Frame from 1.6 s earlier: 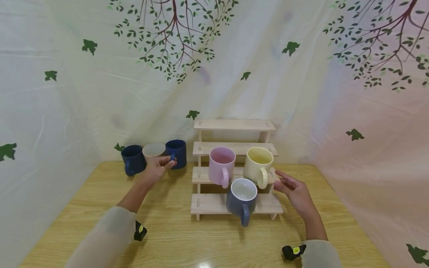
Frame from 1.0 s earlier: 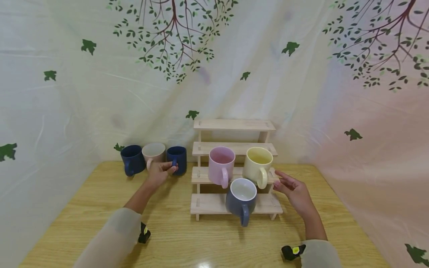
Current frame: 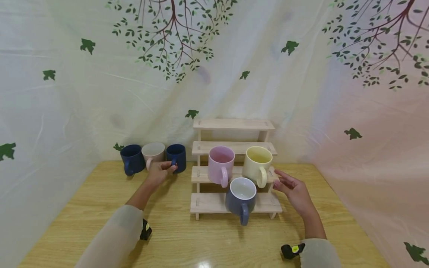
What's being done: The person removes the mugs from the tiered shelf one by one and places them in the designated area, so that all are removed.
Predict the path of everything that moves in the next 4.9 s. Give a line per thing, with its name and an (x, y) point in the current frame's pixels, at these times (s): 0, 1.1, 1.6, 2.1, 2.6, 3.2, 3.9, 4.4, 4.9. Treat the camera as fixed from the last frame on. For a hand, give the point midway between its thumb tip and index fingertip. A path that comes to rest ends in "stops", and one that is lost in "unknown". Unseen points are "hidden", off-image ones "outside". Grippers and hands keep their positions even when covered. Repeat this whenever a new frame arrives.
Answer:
left hand: (177, 166) (177, 168) (174, 167) (174, 167) (172, 167) (176, 164) (197, 169) (211, 177) (221, 180)

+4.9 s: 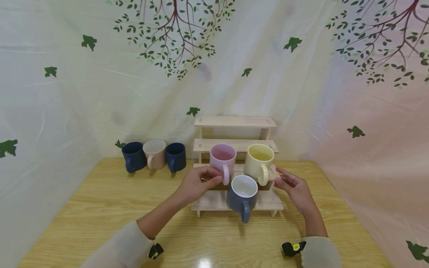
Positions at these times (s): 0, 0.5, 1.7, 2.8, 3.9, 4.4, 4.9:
pink mug: (223, 162) (223, 162) (220, 163) (204, 166) (152, 171) (135, 171) (128, 174)
left hand: (222, 178) (229, 179) (221, 174) (197, 180) (144, 186) (128, 184) (122, 183)

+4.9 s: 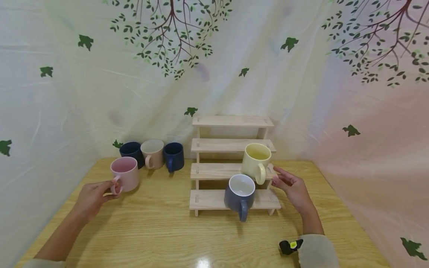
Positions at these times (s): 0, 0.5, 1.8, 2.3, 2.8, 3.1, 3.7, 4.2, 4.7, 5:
pink mug: (125, 174) (121, 179) (120, 181) (117, 183) stops
left hand: (120, 183) (114, 185) (111, 190) (105, 178) (129, 171) (142, 172) (172, 170) (194, 168) (215, 167) (227, 169)

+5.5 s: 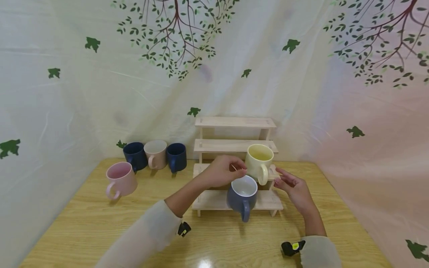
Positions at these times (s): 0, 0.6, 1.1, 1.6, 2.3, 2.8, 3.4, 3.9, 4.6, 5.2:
pale yellow mug: (259, 162) (259, 162) (259, 162) (258, 160) (259, 159) (261, 160) (261, 158) (253, 154) (232, 151) (204, 148)
left hand: (247, 172) (261, 174) (265, 177) (266, 174) (268, 172) (266, 170) (260, 166) (250, 163) (226, 160) (197, 159)

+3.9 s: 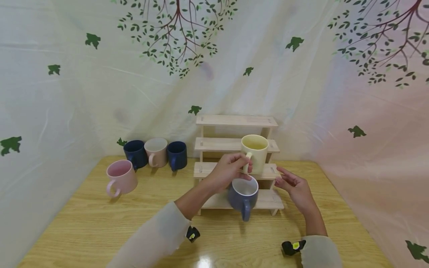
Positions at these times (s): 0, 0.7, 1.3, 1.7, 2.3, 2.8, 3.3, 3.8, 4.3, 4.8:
pale yellow mug: (254, 153) (233, 150) (205, 146) (189, 150) (165, 157) (155, 167) (154, 175) (151, 176) (149, 175) (146, 176)
left hand: (252, 163) (227, 159) (198, 157) (181, 161) (157, 167) (149, 174) (146, 181) (142, 182) (141, 183) (140, 186)

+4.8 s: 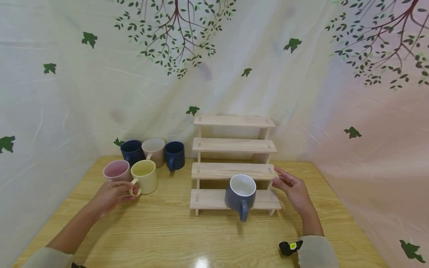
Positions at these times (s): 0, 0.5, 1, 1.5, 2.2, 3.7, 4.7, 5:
left hand: (137, 187) (138, 187) (134, 187) (137, 176) (174, 179) (234, 215) (245, 216) (248, 216)

